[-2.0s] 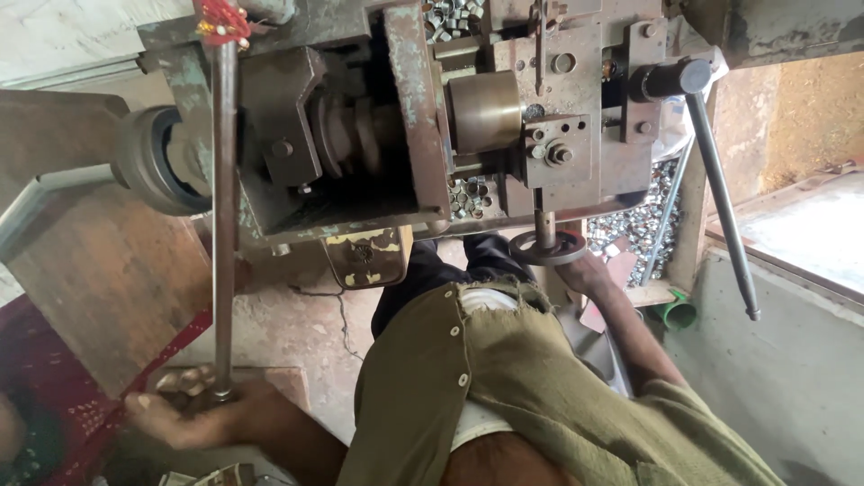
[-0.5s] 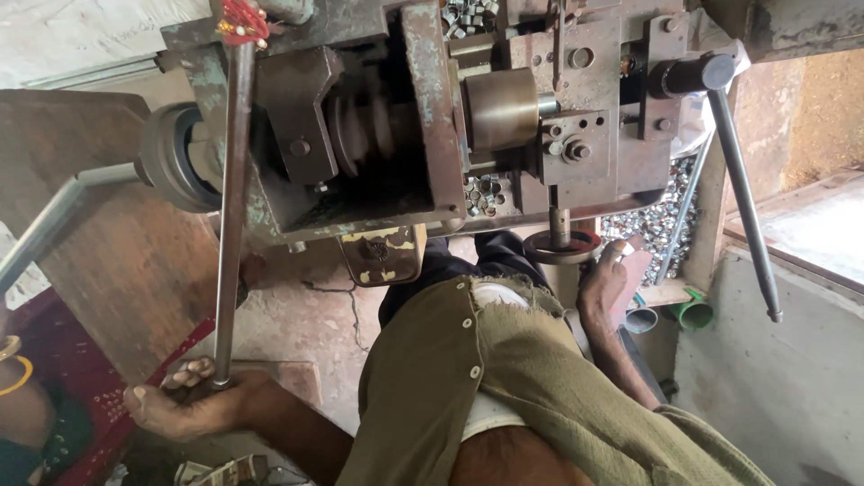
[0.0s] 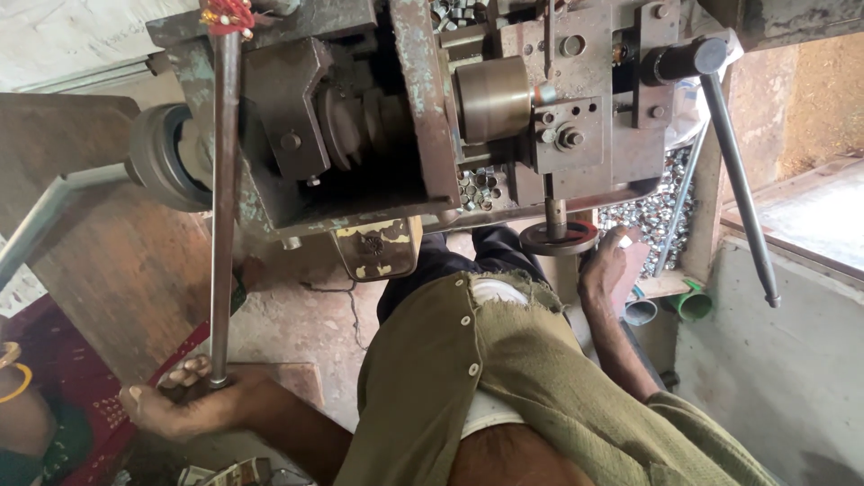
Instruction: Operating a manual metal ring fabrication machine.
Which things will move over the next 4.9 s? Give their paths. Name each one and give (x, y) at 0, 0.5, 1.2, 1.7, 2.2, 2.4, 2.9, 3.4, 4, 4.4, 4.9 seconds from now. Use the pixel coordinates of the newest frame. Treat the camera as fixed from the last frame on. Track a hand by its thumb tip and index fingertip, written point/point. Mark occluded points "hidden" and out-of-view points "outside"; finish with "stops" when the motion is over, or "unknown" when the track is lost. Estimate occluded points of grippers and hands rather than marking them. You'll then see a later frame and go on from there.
left hand: (176, 380)/(141, 387) (183, 365)/(137, 389) (186, 370)/(136, 397) (172, 385)/(133, 403) (175, 383)/(140, 389) (177, 375)/(139, 390) (179, 374)/(136, 395) (204, 366)/(154, 397) (184, 365)/(137, 390) (175, 373)/(135, 393) (184, 368)/(137, 391)
right hand: (621, 232)/(595, 261) (568, 245)/(563, 241) (540, 262)/(534, 254) (570, 251)/(551, 256) (621, 234)/(581, 256) (620, 231)/(590, 261) (535, 242)/(537, 246) (545, 250)/(534, 248) (558, 250)/(553, 241) (609, 233)/(574, 245) (615, 231)/(584, 261)

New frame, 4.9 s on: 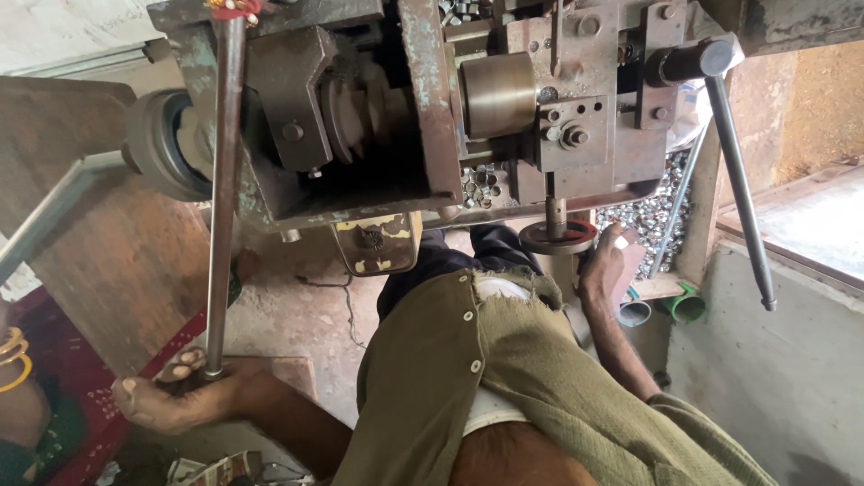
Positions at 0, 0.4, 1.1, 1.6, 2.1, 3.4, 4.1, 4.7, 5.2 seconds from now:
left hand: (178, 358)/(130, 380) (176, 358)/(135, 379) (182, 353)/(131, 385) (174, 365)/(129, 385) (164, 367)/(129, 377) (203, 356)/(150, 381) (175, 362)/(130, 382) (171, 365)/(134, 382) (177, 361)/(138, 381)
right hand: (614, 229)/(583, 259) (557, 243)/(553, 241) (534, 257)/(531, 243) (547, 255)/(540, 256) (619, 234)/(596, 250) (541, 245)/(527, 240) (544, 253)/(540, 254) (619, 237)/(589, 252) (532, 244)/(534, 246)

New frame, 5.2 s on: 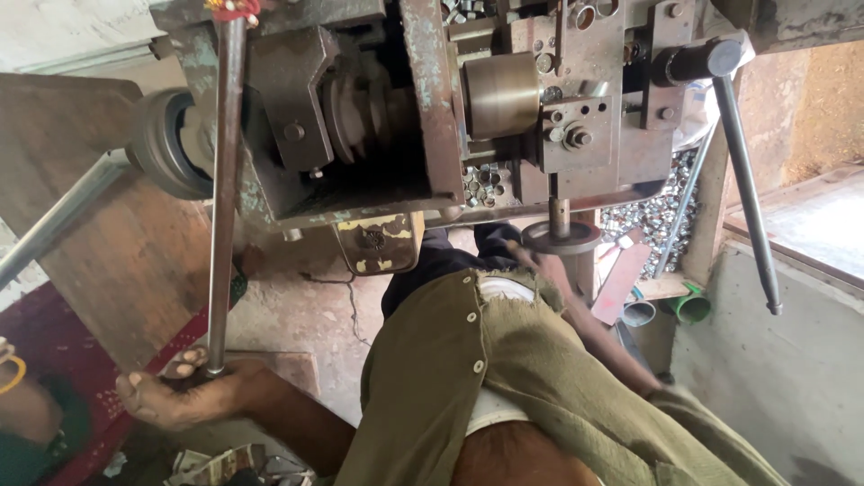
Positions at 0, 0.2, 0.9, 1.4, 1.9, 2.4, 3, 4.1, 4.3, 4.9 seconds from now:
right hand: (535, 239)/(537, 241) (568, 246)/(563, 245) (546, 254)/(551, 235) (572, 243)/(554, 255) (622, 231)/(588, 259) (560, 246)/(552, 240) (549, 248)/(540, 239) (619, 232)/(590, 252) (616, 233)/(586, 260) (552, 255)/(545, 253)

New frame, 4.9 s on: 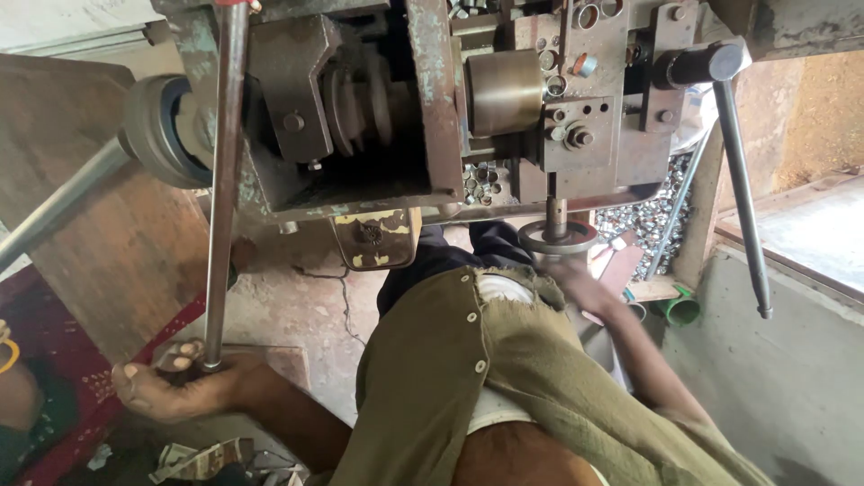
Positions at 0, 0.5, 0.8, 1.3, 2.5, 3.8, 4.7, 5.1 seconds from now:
left hand: (184, 346)/(129, 369) (171, 347)/(123, 374) (165, 348)/(123, 370) (177, 345)/(123, 369) (184, 345)/(138, 368) (178, 344)/(125, 368) (180, 347)/(137, 361) (197, 350)/(153, 367)
right hand: (549, 254)/(542, 252) (537, 246)/(532, 239) (547, 246)/(546, 236) (617, 232)/(578, 243) (539, 255)/(538, 246) (618, 232)/(585, 257) (570, 240)/(564, 246) (545, 234)/(539, 228)

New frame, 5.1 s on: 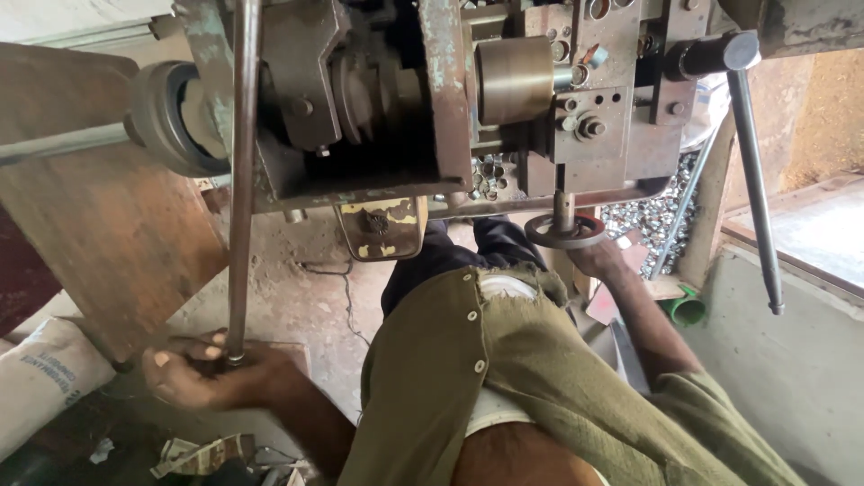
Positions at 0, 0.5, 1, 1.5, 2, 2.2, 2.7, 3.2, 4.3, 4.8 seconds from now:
left hand: (203, 341)/(159, 357) (188, 335)/(132, 354) (179, 340)/(132, 359) (190, 338)/(136, 357) (189, 337)/(140, 355) (196, 335)/(148, 355) (179, 337)/(130, 356) (187, 338)/(131, 360) (190, 332)/(142, 349) (190, 333)/(136, 360)
right hand: (551, 233)/(544, 228) (558, 244)/(552, 230) (619, 230)/(586, 246) (612, 230)/(585, 260) (579, 248)/(572, 246) (535, 241)/(535, 233) (565, 250)/(561, 238) (601, 234)/(570, 245) (578, 248)/(569, 248) (535, 245)/(524, 235)

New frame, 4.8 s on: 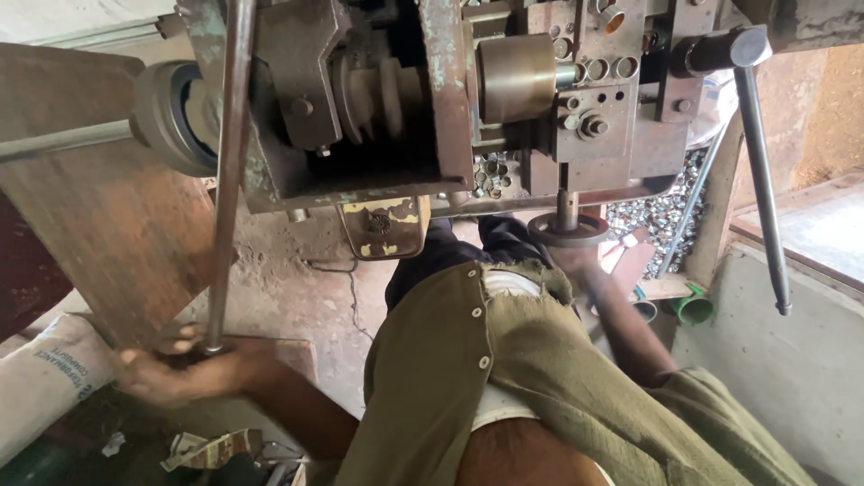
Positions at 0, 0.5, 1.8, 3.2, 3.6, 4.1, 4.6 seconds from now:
right hand: (540, 243)/(529, 232) (551, 249)/(546, 236) (570, 254)/(561, 249) (634, 225)/(589, 243) (590, 232)/(574, 245) (572, 251)/(564, 244) (548, 253)/(545, 235)

